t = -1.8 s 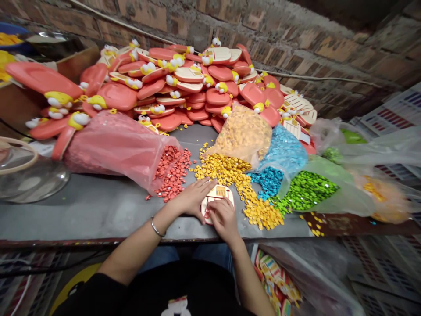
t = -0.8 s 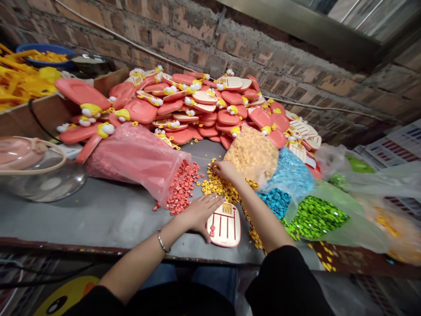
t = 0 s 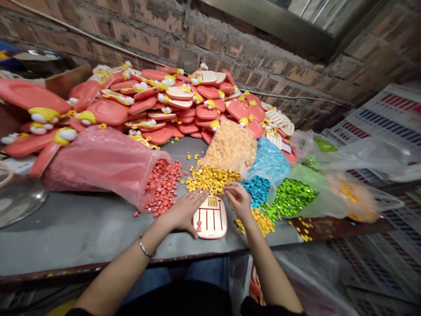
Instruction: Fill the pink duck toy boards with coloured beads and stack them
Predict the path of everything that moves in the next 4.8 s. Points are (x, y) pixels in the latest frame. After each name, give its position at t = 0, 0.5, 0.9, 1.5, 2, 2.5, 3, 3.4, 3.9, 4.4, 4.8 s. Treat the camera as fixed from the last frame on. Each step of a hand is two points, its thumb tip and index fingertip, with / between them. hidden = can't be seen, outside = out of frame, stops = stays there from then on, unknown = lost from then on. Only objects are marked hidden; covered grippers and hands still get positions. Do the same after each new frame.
small red bead: (226, 190) (219, 201) (210, 210) (200, 220) stops
small red bead: hidden hidden hidden hidden (215, 191) (218, 211) (201, 216) (201, 216) (201, 216) hidden hidden
small yellow bead: hidden hidden hidden hidden hidden hidden hidden hidden (223, 202) (213, 209) (213, 211)
left hand: (199, 238)/(208, 194) (200, 236)/(208, 194) (199, 237)/(208, 194) (202, 239)/(209, 196) (200, 239)/(209, 195) (200, 239)/(209, 195) (200, 239)/(210, 200) stops
right hand: (225, 191)/(221, 190) (220, 202)/(218, 204) (211, 211)/(212, 199) (187, 173)/(184, 171) (216, 190)/(213, 190) (219, 210)/(216, 211) (215, 205)/(212, 204) (222, 195)/(220, 197) (222, 202)/(219, 204) (213, 212)/(213, 214) (210, 210)/(210, 209)

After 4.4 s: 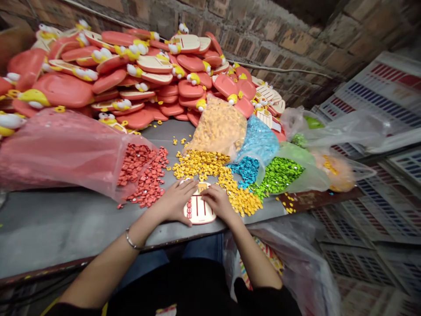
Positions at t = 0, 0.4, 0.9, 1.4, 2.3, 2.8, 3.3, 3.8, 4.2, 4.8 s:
small yellow bead: (201, 194) (201, 196) (199, 216) stops
small yellow bead: hidden hidden hidden (211, 187) (197, 211) stops
small yellow bead: hidden hidden hidden hidden hidden hidden (211, 186) (205, 195) (198, 206) (198, 206)
right hand: (203, 196)/(203, 198) (200, 195)/(200, 194) (218, 184)/(215, 185) (210, 188)/(206, 192) (200, 204)/(198, 192) (207, 177)/(206, 180) (212, 187)/(208, 188) (205, 196)/(203, 189) (214, 188)/(211, 183) (210, 187)/(207, 190)

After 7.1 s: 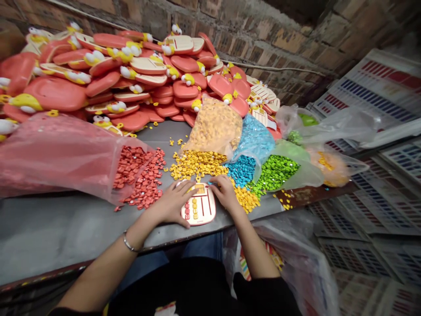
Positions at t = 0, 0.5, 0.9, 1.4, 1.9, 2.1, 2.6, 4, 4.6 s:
small blue bead: (210, 183) (206, 194) (202, 195) (203, 194) (202, 197) (204, 208) (205, 215) stops
small blue bead: hidden hidden hidden hidden (207, 191) (207, 192) (206, 195) (204, 211) (204, 211)
left hand: (191, 224)/(200, 189) (192, 225)/(199, 190) (192, 225)/(199, 189) (193, 226)/(203, 192) (193, 227)/(202, 193) (192, 227)/(203, 199) (189, 229)/(200, 191) (192, 228)/(203, 197) (193, 226)/(202, 195)
right hand: (209, 185)/(207, 184) (206, 195)/(203, 199) (212, 195)/(209, 196) (213, 186)/(207, 186) (206, 192)/(206, 192) (206, 193)/(205, 189) (205, 195)/(204, 192) (208, 186)/(205, 188) (208, 188)/(206, 190)

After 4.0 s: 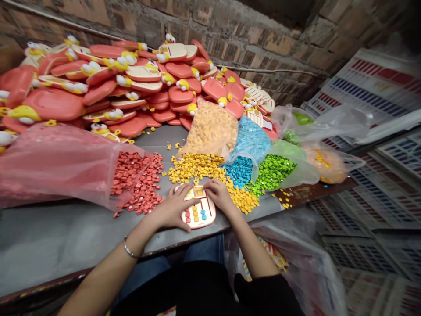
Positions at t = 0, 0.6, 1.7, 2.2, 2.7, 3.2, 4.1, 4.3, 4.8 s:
small blue bead: (205, 189) (207, 190) (202, 208) stops
small blue bead: hidden hidden hidden (230, 172) (209, 189) (204, 199) (202, 204) stops
left hand: (192, 231)/(202, 200) (192, 229)/(200, 198) (192, 232)/(196, 202) (190, 232)/(203, 204) (192, 231)/(202, 206) (191, 230)/(199, 191) unknown
right hand: (206, 188)/(203, 190) (206, 190)/(204, 192) (233, 176)/(229, 175) (233, 175)/(230, 171) (208, 189)/(205, 190) (206, 199)/(205, 196) (234, 178)/(232, 177) (234, 180)/(233, 178) (242, 183)/(240, 178)

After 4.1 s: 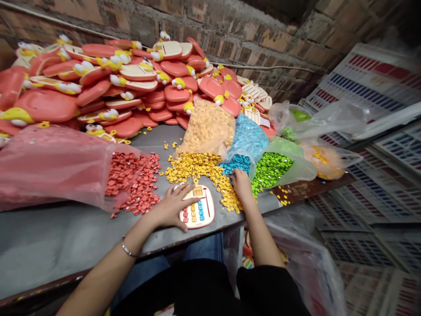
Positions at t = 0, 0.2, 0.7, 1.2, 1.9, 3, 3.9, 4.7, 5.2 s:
small green bead: hidden hidden hidden (260, 172) (215, 187) (202, 194) (205, 218) stops
small green bead: hidden hidden hidden hidden hidden hidden (204, 192) (207, 210) (207, 210)
small green bead: hidden hidden hidden hidden hidden hidden hidden (258, 179) (205, 187)
right hand: (232, 177)/(230, 176) (231, 179)/(230, 176) (239, 181)/(238, 176) (259, 178)/(256, 169) (217, 187)/(214, 183) (206, 194)/(199, 192) (201, 194)/(201, 198) (255, 179)/(253, 176) (205, 189)/(200, 187)

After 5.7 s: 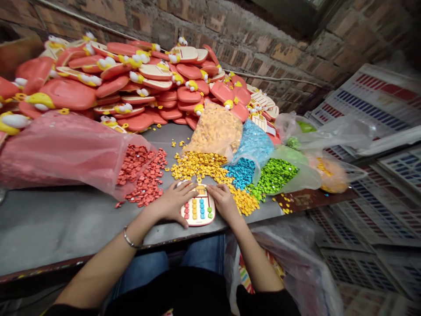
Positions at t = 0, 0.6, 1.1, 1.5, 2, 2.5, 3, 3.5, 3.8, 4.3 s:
small green bead: (207, 188) (212, 187) (202, 192) (209, 202) stops
small green bead: hidden hidden hidden (205, 188) (208, 197) stops
right hand: (211, 194)/(204, 188) (210, 187)/(208, 187) (202, 193)/(200, 191) (205, 188)/(205, 189) (234, 187)/(231, 189) (248, 182)/(247, 184) (234, 189)/(230, 189) (231, 201)/(229, 201) (230, 201)/(226, 201) (221, 212)/(216, 212)

